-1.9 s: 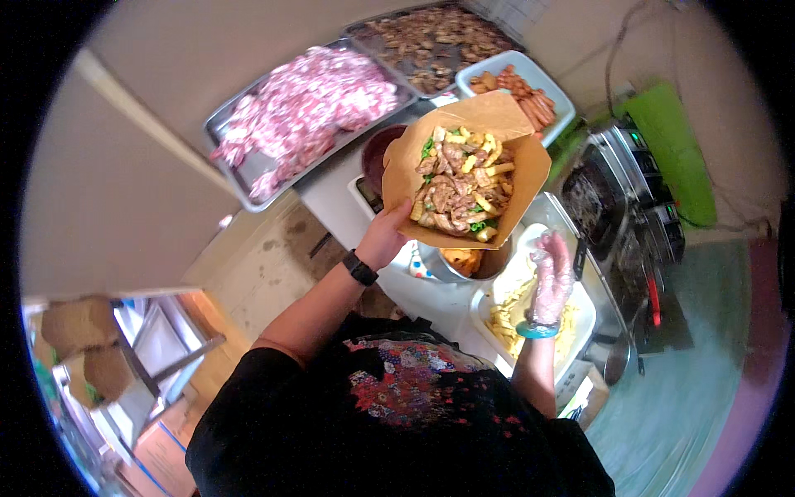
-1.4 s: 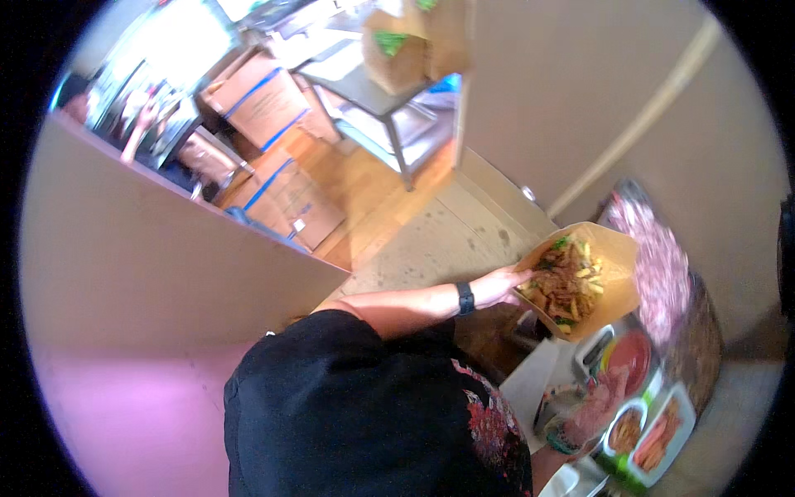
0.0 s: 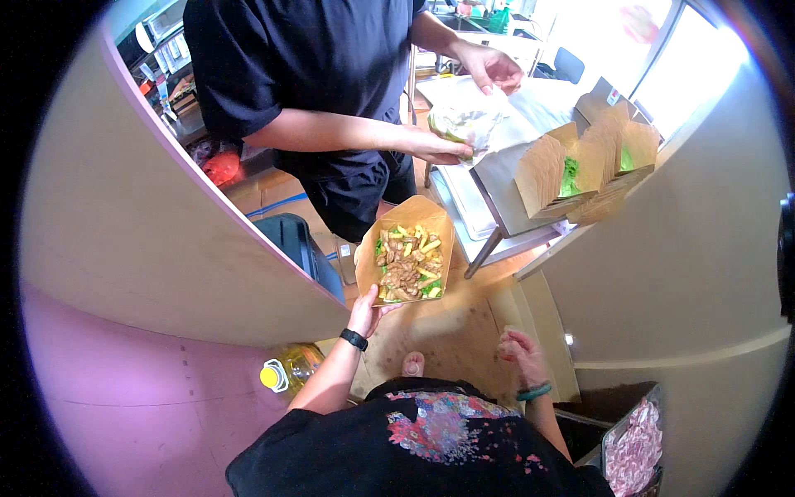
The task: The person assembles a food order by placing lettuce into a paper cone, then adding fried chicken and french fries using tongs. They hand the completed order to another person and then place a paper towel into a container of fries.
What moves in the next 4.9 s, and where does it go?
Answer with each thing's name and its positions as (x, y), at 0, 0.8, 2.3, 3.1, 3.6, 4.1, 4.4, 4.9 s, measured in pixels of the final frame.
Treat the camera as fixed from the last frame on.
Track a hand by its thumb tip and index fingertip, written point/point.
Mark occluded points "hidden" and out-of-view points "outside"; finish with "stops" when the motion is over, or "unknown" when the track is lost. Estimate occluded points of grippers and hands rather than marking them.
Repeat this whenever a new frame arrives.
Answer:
brown paper box of chicken and fries: (407, 255) (417, 260) (413, 265) (464, 242) (448, 204) (418, 132) hidden hidden
white paper bag with green leaf print: (470, 121) (470, 121) (470, 121) (470, 121) (470, 121) (626, 470) (631, 431) outside
left hand: (373, 284)/(386, 281) (381, 289)/(393, 289) (371, 289)/(379, 291) (422, 254)/(435, 259) (396, 217)/(416, 225) (480, 290)/(496, 294) (581, 428)/(595, 414) outside
right hand: (511, 344)/(509, 332) (506, 353)/(504, 344) (516, 354)/(509, 352) (508, 354)/(503, 350) (584, 433)/(598, 434) (626, 470)/(626, 470) (646, 480)/(647, 479) unknown

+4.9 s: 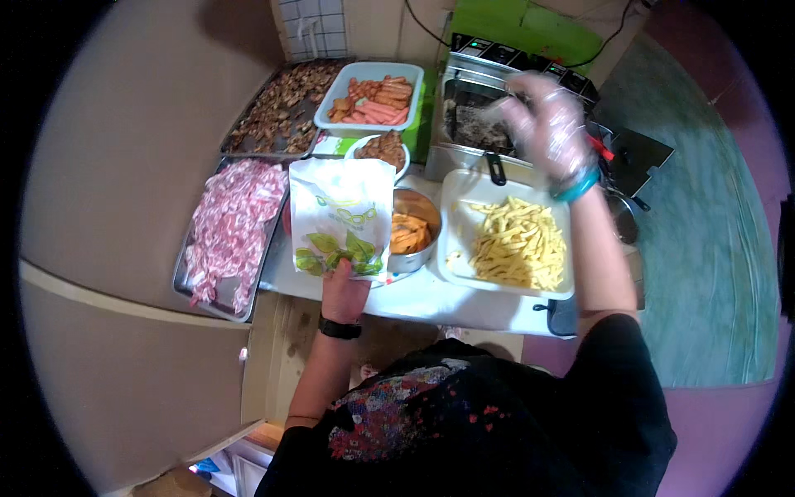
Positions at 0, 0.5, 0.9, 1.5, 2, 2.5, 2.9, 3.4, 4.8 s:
white paper bag with green leaf print: (340, 217) (464, 138) (490, 111) (556, 77) (583, 90) (603, 80) (533, 64) (492, 105) (428, 165)
red-handled metal tongs: (596, 145) (580, 124) (644, 219) (653, 259) stops
wire fryer basket with black handle: hidden (572, 130) (572, 130) (572, 130) (586, 126) (571, 143) (579, 144) (569, 142) (568, 147)
left hand: (344, 261)/(342, 233) (445, 165)/(460, 152) (471, 132)/(487, 125) (551, 87)/(547, 82) (581, 83)/(575, 75) (592, 73)/(586, 65) (514, 63)/(507, 52) (467, 109)/(459, 98) (404, 187)/(394, 174)
right hand: (502, 114)/(511, 94) (593, 144)/(603, 150) (656, 257)/(652, 250) (627, 181)/(613, 179) (605, 154)/(603, 160) (588, 192)/(578, 188) (580, 201)/(575, 204) (575, 186)/(576, 193) (590, 93)/(596, 97)

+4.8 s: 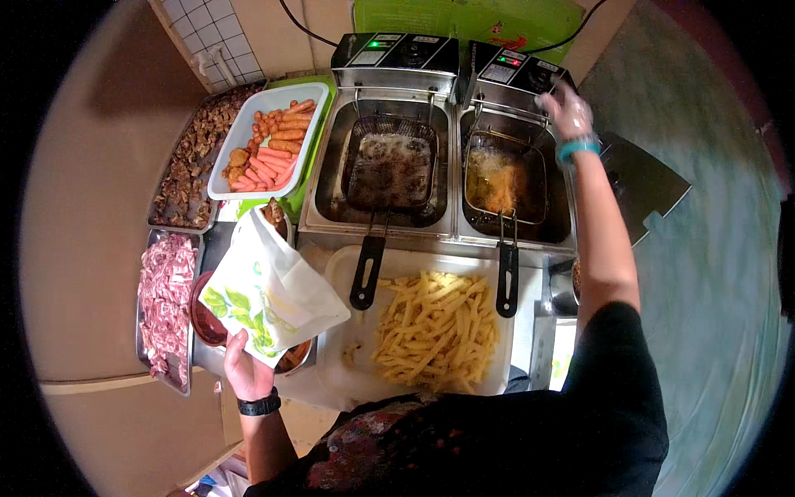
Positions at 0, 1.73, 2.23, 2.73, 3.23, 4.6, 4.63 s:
white paper bag with green leaf print: (271, 290) (350, 369) (341, 395) (344, 410) (320, 368) (300, 366) (300, 365)
left hand: (240, 335)/(241, 306) (302, 374)/(307, 338) (305, 402)/(310, 374) (335, 398)/(337, 390) (291, 365)/(286, 360) (274, 377)/(267, 373) (275, 377)/(267, 372)
right hand: (541, 98)/(553, 99) (357, 365)/(340, 341) (338, 409)/(323, 383) (355, 435)/(338, 417) (412, 301)/(408, 282) (377, 238)/(374, 241) (377, 238)/(374, 241)

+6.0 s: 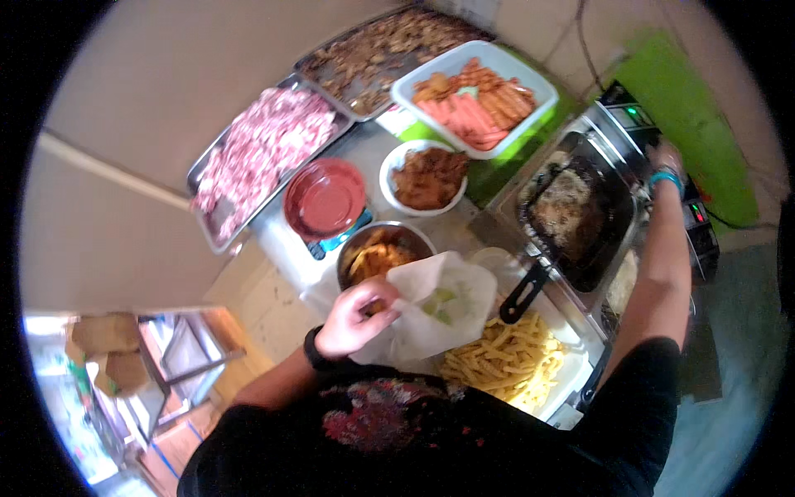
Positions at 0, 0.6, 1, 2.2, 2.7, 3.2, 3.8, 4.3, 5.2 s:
white paper bag with green leaf print: (429, 308) (410, 309) (427, 337) (479, 376) (492, 373) hidden hidden hidden hidden
left hand: (393, 315)/(390, 304) (367, 315)/(363, 305) (376, 336)/(371, 327) (473, 362)/(480, 360) (492, 364)/(513, 364) outside (217, 486)/(215, 487) (214, 494)/(216, 496) outside
right hand: (645, 143)/(660, 134) (635, 330)/(649, 325) (610, 357)/(606, 348) (482, 476)/(491, 468) (381, 489)/(392, 490) (262, 483)/(269, 484) (209, 470)/(213, 470) (194, 485)/(199, 486) outside

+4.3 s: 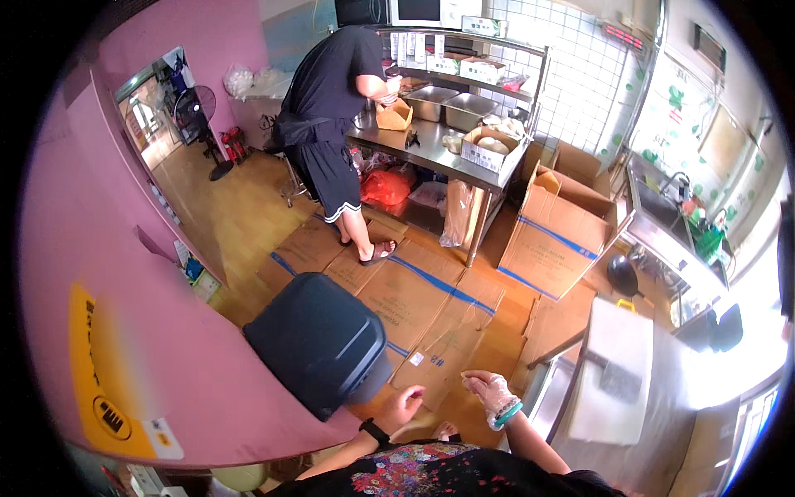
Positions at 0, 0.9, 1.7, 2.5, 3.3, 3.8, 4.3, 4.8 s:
left hand: (421, 402)/(422, 391) (433, 244)/(434, 242) (435, 177)/(436, 177) (439, 157)/(436, 157) (438, 155)/(436, 156) (439, 157)/(437, 158) (439, 158)/(436, 158) (419, 190)/(417, 192)
right hand: (471, 381)/(466, 376) (496, 231)/(494, 229) (478, 142)/(476, 137) (478, 149)/(476, 146) (479, 152)/(477, 148) (479, 152)/(477, 147) (478, 150)/(475, 147) (466, 144)/(463, 134)

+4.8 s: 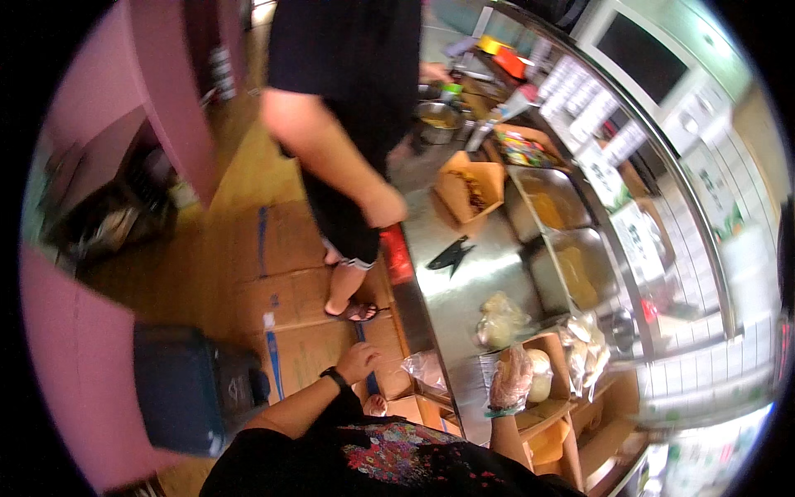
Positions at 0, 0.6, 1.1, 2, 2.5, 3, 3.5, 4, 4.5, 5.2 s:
left hand: (379, 359)/(377, 356) (278, 452)/(278, 449) outside outside unknown
right hand: (501, 366)/(514, 350) (296, 439)/(280, 420) outside/(194, 492) unknown

